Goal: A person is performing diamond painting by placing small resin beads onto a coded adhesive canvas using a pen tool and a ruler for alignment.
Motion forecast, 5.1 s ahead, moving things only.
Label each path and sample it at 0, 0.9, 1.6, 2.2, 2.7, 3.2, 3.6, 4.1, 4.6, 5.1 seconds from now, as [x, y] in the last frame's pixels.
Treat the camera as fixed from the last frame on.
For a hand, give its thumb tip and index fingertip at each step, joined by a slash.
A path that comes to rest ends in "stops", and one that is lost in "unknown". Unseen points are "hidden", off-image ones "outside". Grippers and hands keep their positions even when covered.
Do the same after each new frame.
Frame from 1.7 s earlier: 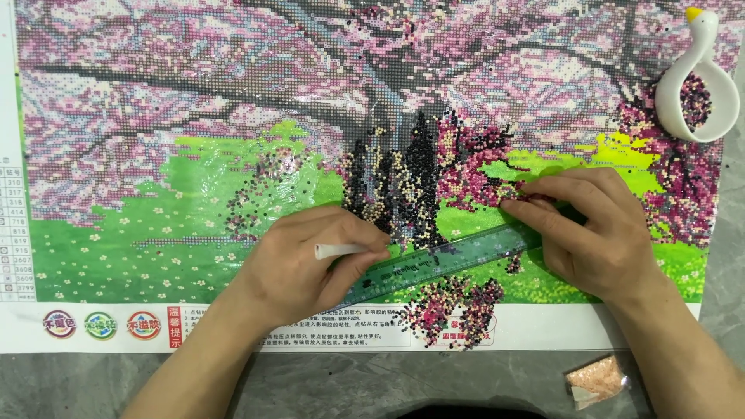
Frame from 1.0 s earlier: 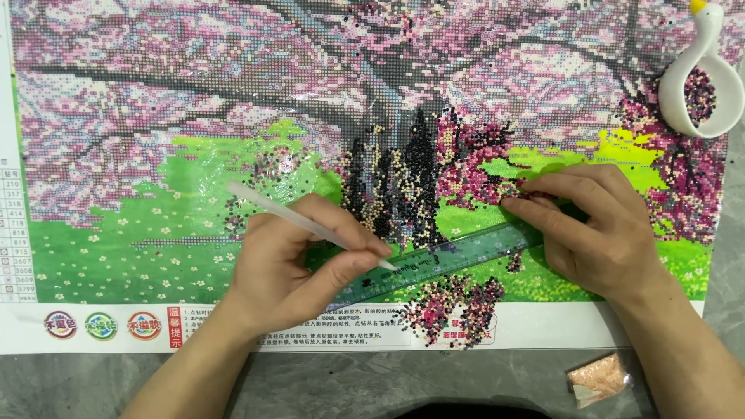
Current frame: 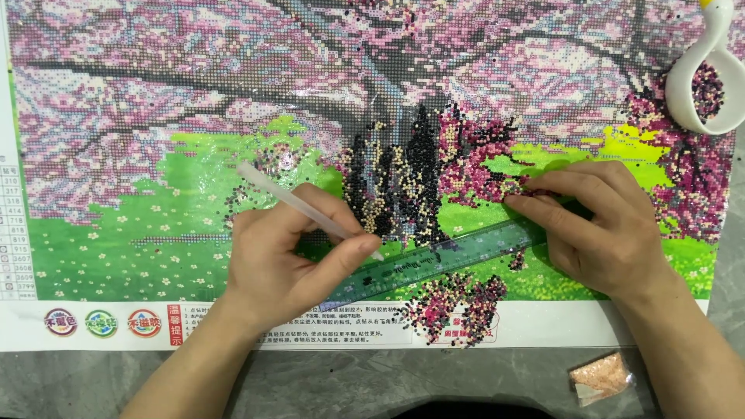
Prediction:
translucent white applicator pen: [310, 212] [320, 197] [320, 188] [323, 191] [322, 201] [331, 207] [321, 201] [304, 213] [272, 209] [318, 217]
left hand: [372, 240]/[353, 230] [368, 225]/[352, 219] [366, 228]/[344, 199] [367, 226]/[346, 207] [368, 231]/[350, 215] [371, 238]/[357, 224] [366, 229]/[349, 215] [356, 257]/[350, 237] [342, 241]/[330, 228] [352, 242]/[346, 234]

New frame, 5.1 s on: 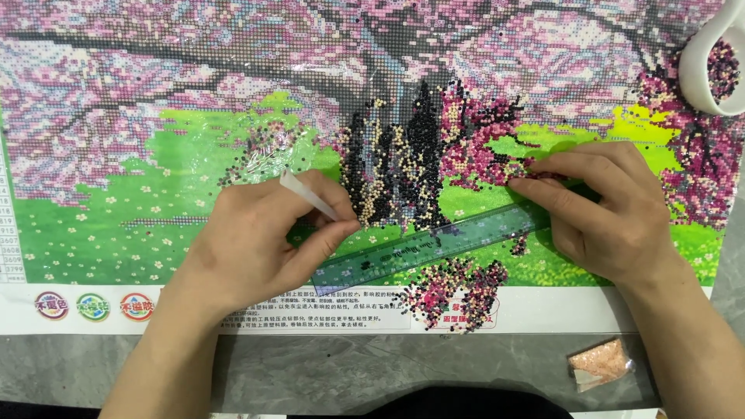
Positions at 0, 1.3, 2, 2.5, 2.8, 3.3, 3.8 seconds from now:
translucent white applicator pen: [314, 199] [314, 200] [309, 206] [289, 189] [294, 190] [291, 189] [286, 192]
small bag of peach beads: [601, 363] [601, 363] [601, 363] [579, 393] [570, 392] [568, 384] [580, 389]
left hand: [350, 225]/[343, 217] [362, 225]/[355, 211] [361, 226]/[356, 212] [347, 209]/[338, 207] [350, 217]/[337, 212] [348, 218]/[335, 209] [338, 205]/[331, 200]
right hand: [531, 179]/[516, 182] [539, 176]/[516, 182] [542, 182]/[516, 182] [403, 272]/[380, 256] [395, 250]/[362, 236] [407, 247]/[366, 231] [546, 396]/[486, 375]

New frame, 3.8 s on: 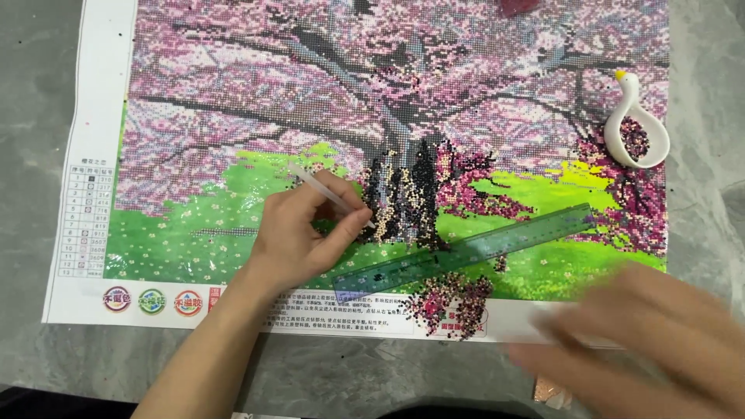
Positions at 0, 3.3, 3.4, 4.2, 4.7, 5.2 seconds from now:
translucent white applicator pen: [332, 197] [280, 169] stops
transparent blue ruler: [466, 251] [476, 244] [472, 245] [443, 187] [443, 192] [440, 193]
left hand: [365, 211]/[360, 207] [372, 288]/[353, 273] [369, 279]/[354, 277] [359, 239]/[378, 226] [383, 229]/[370, 239] [358, 232]/[354, 253]

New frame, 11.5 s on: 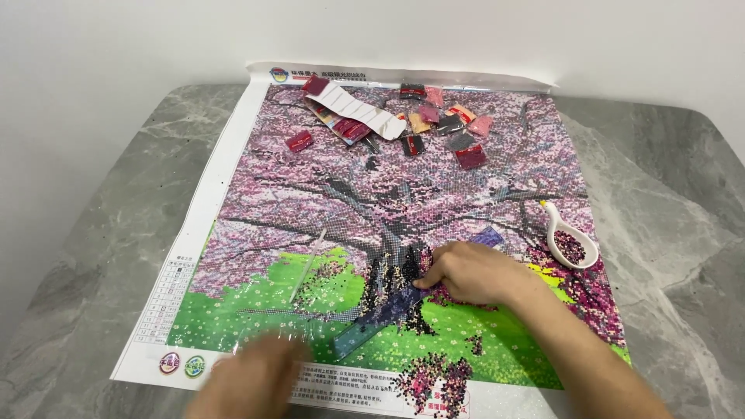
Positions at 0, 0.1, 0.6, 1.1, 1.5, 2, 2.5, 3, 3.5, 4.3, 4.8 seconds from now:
translucent white applicator pen: [307, 268] [307, 268] [312, 255] [363, 279] [366, 268] [382, 214] [368, 270] [378, 276] [399, 257] [436, 254] [400, 255]
transparent blue ruler: [421, 291] [419, 291] [410, 303] [416, 298] [414, 294] [407, 256] [409, 236] stops
left hand: [292, 365]/[289, 382] [299, 294]/[293, 300] [289, 274]/[299, 266] [354, 312]/[365, 284] [351, 313]/[358, 277] [388, 224]/[383, 219] [396, 277]/[359, 268] [408, 292]/[368, 291] [417, 264]/[372, 250] [418, 251]/[401, 246] [389, 260]/[363, 243]
right hand: [454, 274]/[419, 284] [457, 275]/[417, 283] [426, 288]/[414, 295] [423, 294]/[400, 293] [421, 287]/[412, 299] [415, 244]/[390, 240] [460, 285]/[487, 207] [472, 292]/[518, 217] [486, 287]/[547, 210] [504, 282]/[567, 212] [505, 292]/[566, 223]

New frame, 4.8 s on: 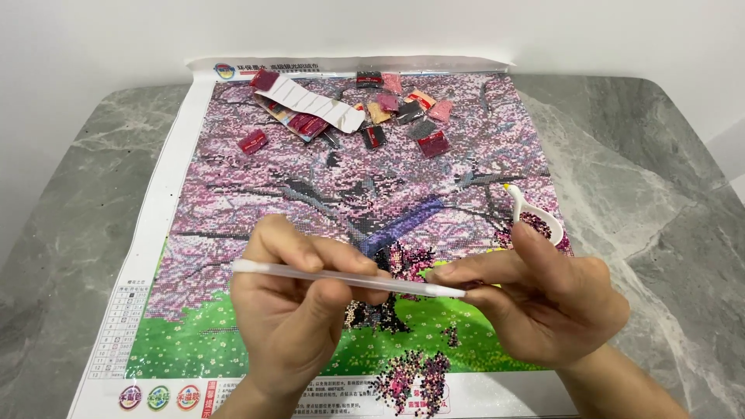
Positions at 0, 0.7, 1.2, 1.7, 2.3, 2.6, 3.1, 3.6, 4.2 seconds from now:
translucent white applicator pen: [349, 279] [334, 279] [335, 343] [343, 370] [353, 384] [342, 368] [318, 325] [285, 325] [311, 361]
left hand: [337, 287]/[311, 266] [315, 266]/[309, 255] [365, 350]/[370, 341] [356, 369]/[364, 358] [358, 374]/[373, 371] [355, 369]/[368, 365] [327, 336]/[330, 329] [316, 327]/[298, 321] [347, 358]/[330, 349]
right hand: [472, 297]/[526, 224] [488, 294]/[527, 243] [433, 274]/[428, 263] [414, 287]/[409, 276] [411, 288]/[408, 277] [412, 288]/[407, 277] [413, 288]/[408, 277] [411, 291]/[407, 285] [376, 350]/[372, 328]

